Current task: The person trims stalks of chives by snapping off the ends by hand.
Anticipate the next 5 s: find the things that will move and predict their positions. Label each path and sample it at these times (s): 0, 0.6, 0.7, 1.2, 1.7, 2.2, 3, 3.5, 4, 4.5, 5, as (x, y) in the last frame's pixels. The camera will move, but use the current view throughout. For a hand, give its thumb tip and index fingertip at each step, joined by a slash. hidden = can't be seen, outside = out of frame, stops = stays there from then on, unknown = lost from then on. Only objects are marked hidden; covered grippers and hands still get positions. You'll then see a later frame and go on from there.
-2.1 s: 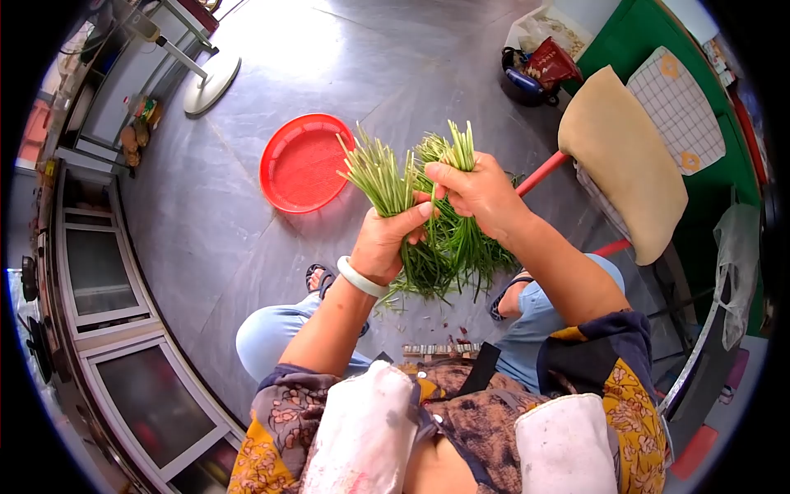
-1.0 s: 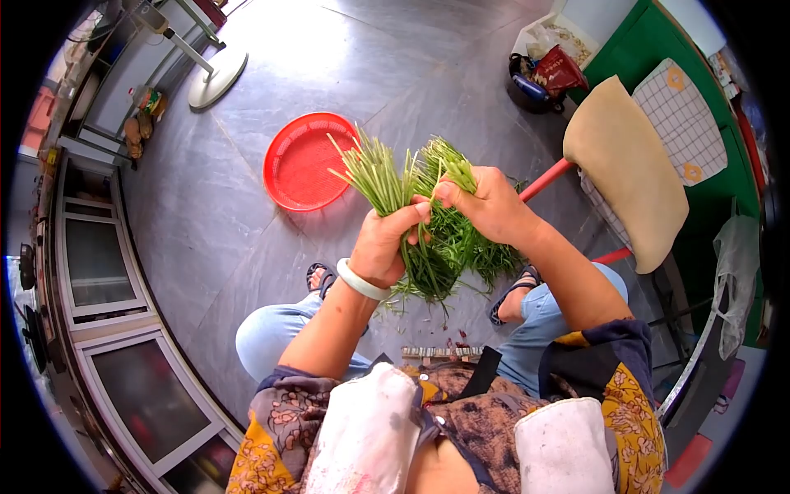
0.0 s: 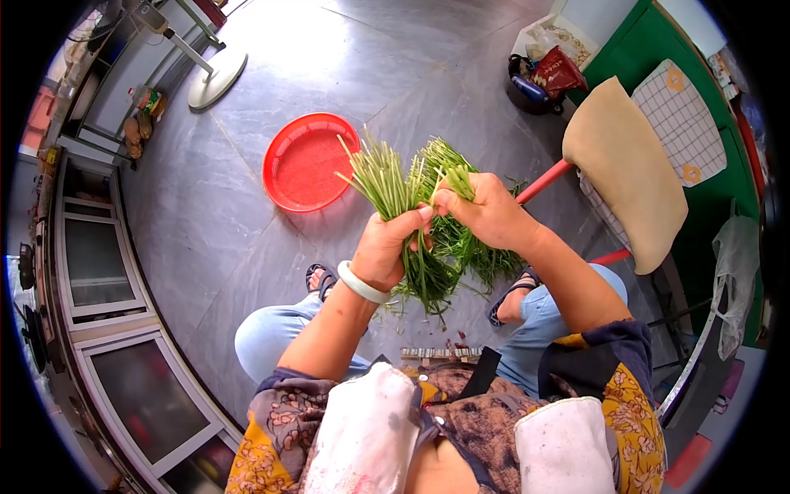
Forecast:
small bunch of chives: (470, 207) (469, 208) (470, 207) (471, 206) (497, 185) (468, 208) (499, 183) (488, 196) (473, 203) stops
left hand: (427, 211)/(427, 211) (429, 212)/(427, 210) (431, 214)/(428, 211) (430, 215)/(430, 212) (422, 209)/(423, 209) (429, 211)/(429, 209) (422, 214)/(423, 219) (411, 209)/(417, 216) (417, 206)/(425, 213) (416, 214)/(424, 226) (415, 214)/(424, 225)
right hand: (441, 196)/(443, 204) (441, 196)/(443, 205) (441, 196)/(444, 205) (448, 191)/(449, 199) (468, 167)/(471, 180) (437, 195)/(438, 204) (474, 156)/(480, 177) (460, 197)/(470, 203) (440, 188)/(444, 199) (440, 197)/(445, 211) (442, 193)/(448, 209)

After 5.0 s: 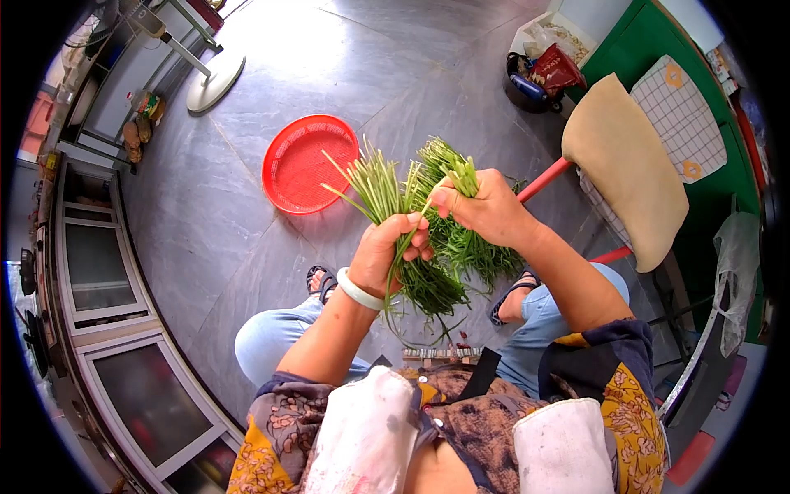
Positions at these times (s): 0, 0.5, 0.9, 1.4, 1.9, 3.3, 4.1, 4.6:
large bunch of chives: (395, 217) (394, 216) (397, 217) (389, 217) (398, 216) (409, 226) (375, 218) (390, 218)
small bunch of chives: (472, 207) (481, 199) (476, 201) (486, 193) (461, 211) (560, 148) (558, 141) (511, 178)
left hand: (412, 215)/(421, 227) (412, 215)/(419, 225) (420, 215)/(427, 226) (409, 212)/(418, 223) (422, 211)/(429, 217) (427, 231)/(434, 238) (393, 204)/(393, 203) (414, 217)/(415, 217)
right hand: (438, 194)/(445, 210) (448, 190)/(445, 194) (449, 184)/(456, 195) (463, 188)/(467, 187) (434, 190)/(435, 204) (615, 91)/(606, 93) (623, 89)/(604, 85) (517, 120)/(505, 137)

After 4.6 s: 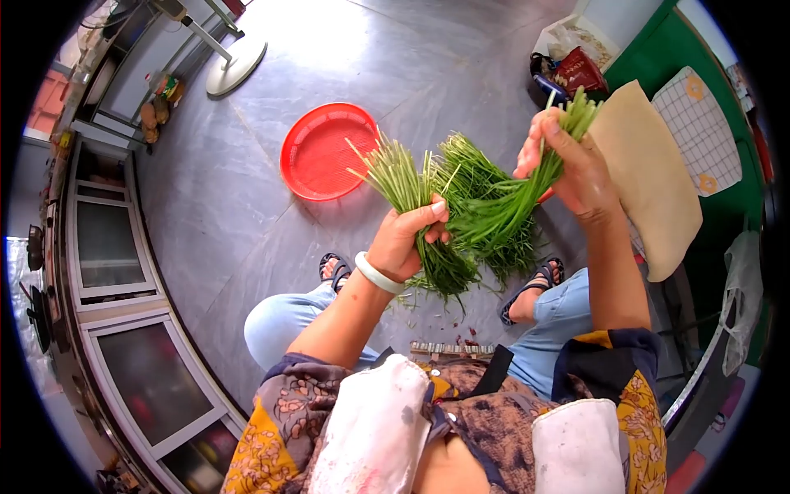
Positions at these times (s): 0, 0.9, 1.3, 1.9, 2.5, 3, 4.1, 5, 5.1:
large bunch of chives: (416, 207) (446, 218) (439, 214) (439, 216) (451, 226) (437, 220) (416, 202) (402, 202) (401, 201)
small bunch of chives: (541, 175) (506, 191) (507, 191) (503, 193) (507, 191) (599, 150) (495, 195) (524, 189) (517, 201)
left hand: (441, 207)/(441, 208) (464, 232)/(483, 219) (452, 221)/(473, 208) (458, 228)/(472, 205) (469, 243)/(485, 225) (451, 237)/(458, 229) (445, 197)/(443, 193) (427, 196)/(429, 191) (427, 196)/(431, 192)
right hand: (549, 119)/(536, 134) (472, 175)/(474, 182) (473, 172)/(473, 181) (471, 178)/(465, 183) (472, 176)/(471, 180) (629, 91)/(623, 97) (461, 186)/(465, 193) (503, 185)/(503, 183) (492, 204)/(492, 198)

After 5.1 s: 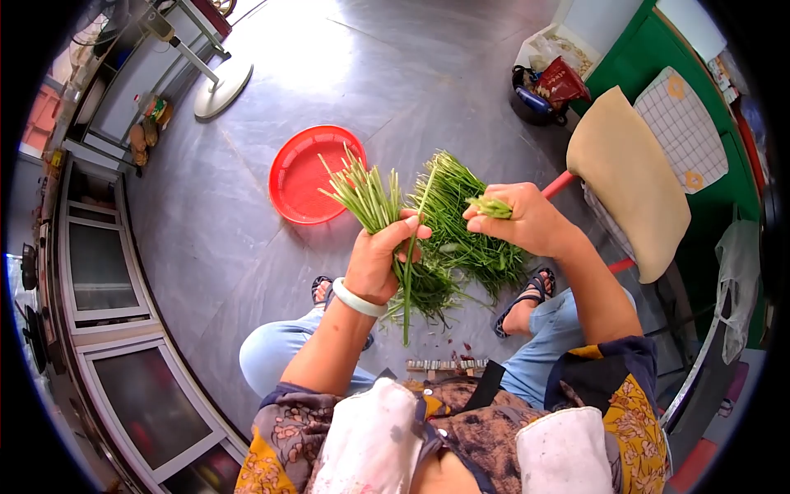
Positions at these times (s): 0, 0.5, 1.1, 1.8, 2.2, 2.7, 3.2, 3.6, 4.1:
large bunch of chives: (386, 226) (411, 230) (406, 230) (402, 230) (409, 231) (411, 232) (405, 230) (407, 229) (424, 239)
small bunch of chives: (500, 220) (482, 223) (491, 216) (510, 212) (495, 208) (496, 210) (502, 198) (481, 217) (511, 201)
left hand: (412, 220)/(415, 215) (444, 230)/(444, 224) (434, 231)/(436, 232) (431, 227)/(428, 225) (442, 232)/(437, 230) (445, 231)/(440, 230) (429, 224)/(433, 227) (427, 219)/(435, 223) (448, 239)/(453, 244)
right hand: (475, 224)/(475, 217) (447, 215)/(448, 223) (462, 205)/(459, 209) (486, 217)/(491, 216) (468, 193)/(462, 199) (470, 195)/(466, 200) (482, 187)/(482, 192) (452, 211)/(453, 213) (513, 140)/(507, 145)

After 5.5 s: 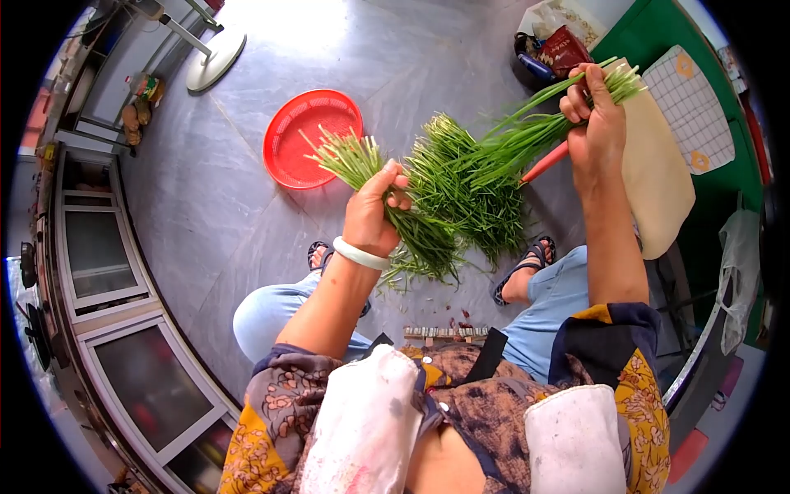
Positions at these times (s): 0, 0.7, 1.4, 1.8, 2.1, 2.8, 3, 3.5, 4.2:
large bunch of chives: (383, 195) (392, 187) (379, 159) (376, 163) (370, 166) (431, 191) (410, 190) (317, 191) (409, 178)
small bunch of chives: (558, 123) (536, 138) (446, 202) (440, 218) (477, 192) (504, 160) (513, 154) (552, 146) (491, 159)
left hand: (389, 164)/(394, 169) (415, 172)/(417, 173) (360, 147)/(389, 117) (374, 159)/(420, 122) (384, 166)/(405, 129) (452, 207)/(465, 187) (424, 185)/(432, 179) (327, 169)/(328, 171) (447, 179)/(445, 171)
right hand: (593, 68)/(585, 69) (541, 86)/(526, 97) (421, 205)/(423, 169) (414, 230)/(410, 195) (446, 191)/(442, 167) (470, 137)/(469, 139) (486, 123)/(487, 126) (549, 83)/(548, 90) (469, 124)/(471, 132)

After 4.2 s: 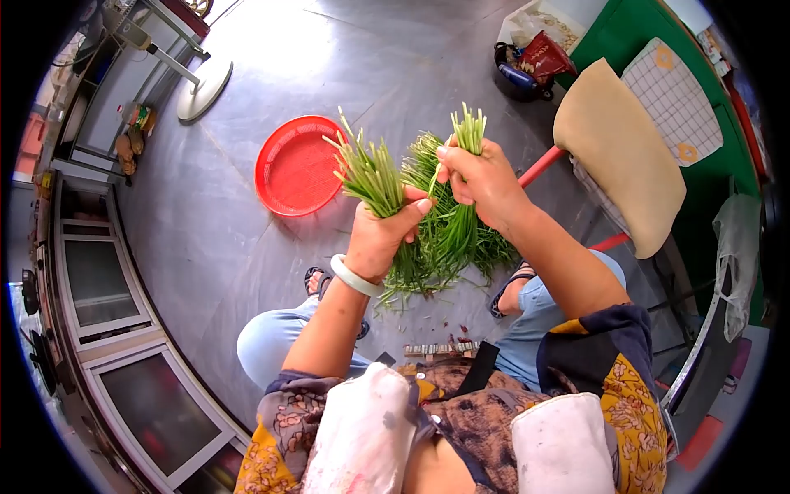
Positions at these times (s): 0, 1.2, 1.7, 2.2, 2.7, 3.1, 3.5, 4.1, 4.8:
large bunch of chives: (389, 207) (387, 212) (374, 215) (383, 215) (385, 215) (384, 216) (383, 216) (378, 216) (406, 227)
small bunch of chives: (467, 183) (463, 192) (504, 156) (451, 209) (455, 208) (456, 207) (469, 195) (477, 184) (500, 168)
left hand: (426, 206)/(424, 198) (415, 205)/(415, 207) (401, 208)/(402, 212) (407, 209)/(411, 211) (415, 214)/(417, 212) (410, 214)/(413, 213) (409, 212)/(412, 215) (403, 207)/(406, 213) (435, 230)/(438, 236)
right hand: (443, 151)/(446, 158) (437, 180)/(443, 183) (478, 137)/(481, 142) (419, 195)/(418, 206) (420, 199)/(422, 214) (425, 203)/(422, 211) (437, 185)/(438, 191) (456, 186)/(460, 183) (518, 97)/(509, 105)

